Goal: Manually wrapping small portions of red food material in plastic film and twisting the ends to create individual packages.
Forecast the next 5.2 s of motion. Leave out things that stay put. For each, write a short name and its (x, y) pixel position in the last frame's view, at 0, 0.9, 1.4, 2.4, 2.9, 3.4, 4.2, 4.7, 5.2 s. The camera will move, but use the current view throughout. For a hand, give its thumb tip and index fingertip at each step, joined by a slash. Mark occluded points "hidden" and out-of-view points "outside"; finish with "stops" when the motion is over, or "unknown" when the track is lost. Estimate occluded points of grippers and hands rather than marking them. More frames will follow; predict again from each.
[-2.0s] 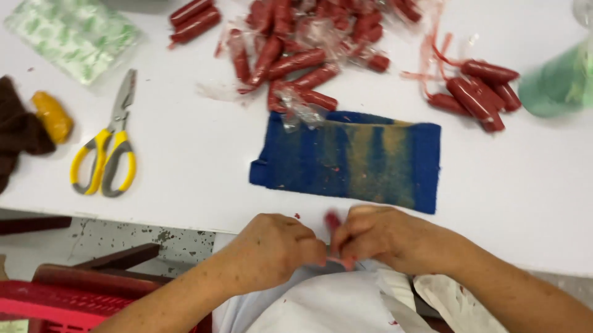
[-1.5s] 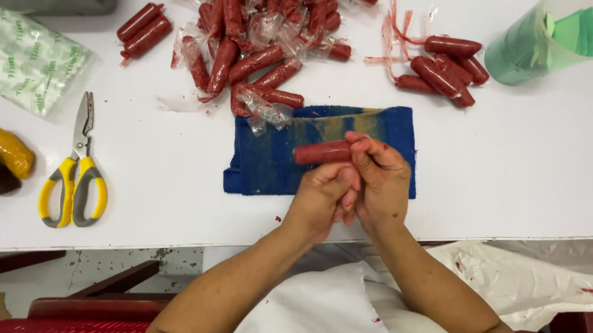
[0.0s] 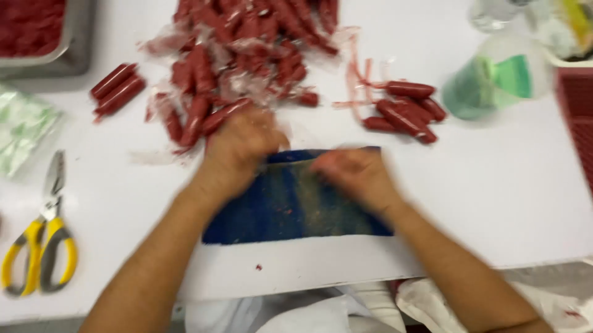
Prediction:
red sausage in plastic film: hidden (269, 206) (275, 241) (289, 312) (303, 258) (314, 214) (345, 169) (364, 142) (364, 142)
red sausage in plastic film: (225, 115) (225, 115) (225, 115) (225, 115) (225, 115) (225, 115) (230, 118) (288, 201) (291, 249)
left hand: (269, 146)/(282, 145) (283, 219)/(283, 198) (290, 235)/(307, 235) (314, 298)/(315, 301) (312, 217)/(307, 233) (331, 248)/(297, 208) (235, 128)/(225, 105) (280, 220)/(271, 194) (257, 297)/(274, 309)
right hand: (325, 162)/(321, 162) (325, 181)/(304, 110) (306, 232)/(299, 249) (315, 289)/(317, 292) (316, 237)/(311, 236) (317, 211)/(321, 196) (374, 134)/(373, 115) (308, 157)/(290, 161) (299, 250)/(289, 270)

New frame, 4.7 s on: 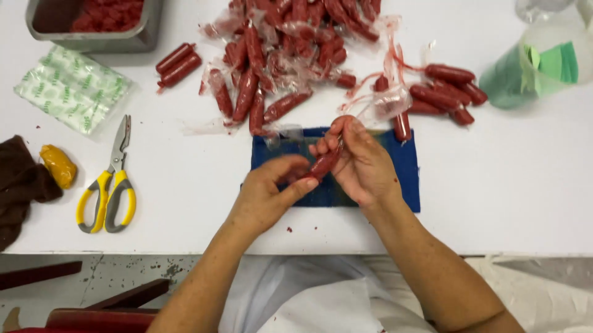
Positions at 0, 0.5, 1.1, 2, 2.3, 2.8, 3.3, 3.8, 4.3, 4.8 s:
red sausage in plastic film: (324, 164) (326, 207) (328, 262) (305, 174) (313, 175) (326, 178) (360, 167) (395, 156) (430, 144) (430, 144)
red sausage in plastic film: (221, 93) (221, 93) (221, 93) (221, 93) (221, 93) (221, 93) (221, 93) (217, 90) (226, 157) (236, 227)
left hand: (316, 182)/(308, 160) (305, 213)/(314, 237) (311, 317)/(308, 322) (317, 198)/(318, 212) (328, 194)/(321, 187) (337, 209)/(318, 177) (327, 175)/(336, 178) (226, 101)/(211, 117) (217, 169)/(236, 150) (219, 198)/(208, 190)
right hand: (345, 127)/(328, 131) (333, 203)/(322, 223) (333, 306)/(331, 317) (326, 201)/(323, 206) (327, 198)/(324, 200) (329, 176)/(332, 163) (321, 178)/(318, 184) (404, 136)/(413, 105) (225, 190)/(229, 151) (280, 209)/(261, 203)

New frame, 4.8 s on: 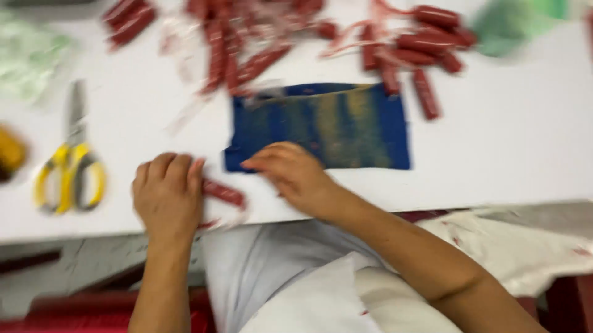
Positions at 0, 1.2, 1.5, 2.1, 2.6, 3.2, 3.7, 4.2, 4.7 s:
red sausage in plastic film: (221, 192) (266, 201) (310, 196) (340, 196) (302, 168) (288, 187) (305, 161) (321, 138) (341, 120)
left hand: (199, 162)/(186, 155) (266, 188)/(294, 180) (318, 180)/(333, 178) (357, 159)/(368, 163) (295, 228)/(309, 236) (316, 186)/(322, 203) (328, 141)/(323, 154) (336, 170)/(323, 148) (340, 124)/(343, 105)
right hand: (267, 169)/(246, 163) (329, 153)/(326, 131) (336, 157)/(313, 170) (354, 175)/(323, 169) (301, 213)/(298, 217) (316, 169)/(315, 164) (327, 150)/(325, 154) (326, 133)/(322, 124) (325, 131)/(336, 112)

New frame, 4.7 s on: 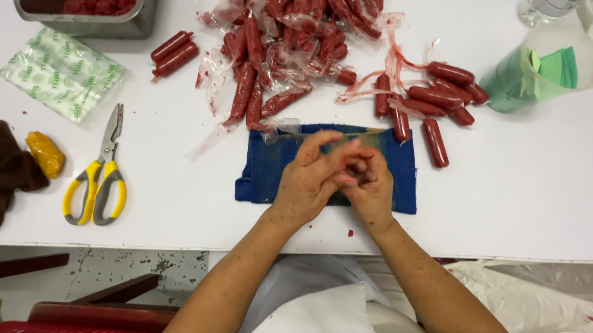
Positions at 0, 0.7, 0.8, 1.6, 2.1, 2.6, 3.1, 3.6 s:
red sausage in plastic film: (354, 169) (423, 144) (426, 138) (445, 90) stops
red sausage in plastic film: (284, 99) (284, 99) (284, 99) (305, 131) (339, 88) (338, 166) (337, 231) (304, 192)
red sausage in plastic film: (254, 105) (254, 105) (254, 105) (321, 136) (273, 113) stops
left hand: (353, 173)/(357, 156) (289, 133)/(299, 109) (282, 142)/(285, 107) (282, 38)/(280, 48) (347, 102)/(345, 69) (331, 178)/(339, 190) (319, 277)/(323, 283) (337, 201)/(344, 230)
right hand: (338, 175)/(351, 158) (399, 116)/(392, 127) (430, 68)/(428, 73) (315, 106)/(303, 99) (345, 87)/(339, 90) (363, 169)/(351, 181) (345, 274)/(335, 282) (341, 191)/(340, 188)

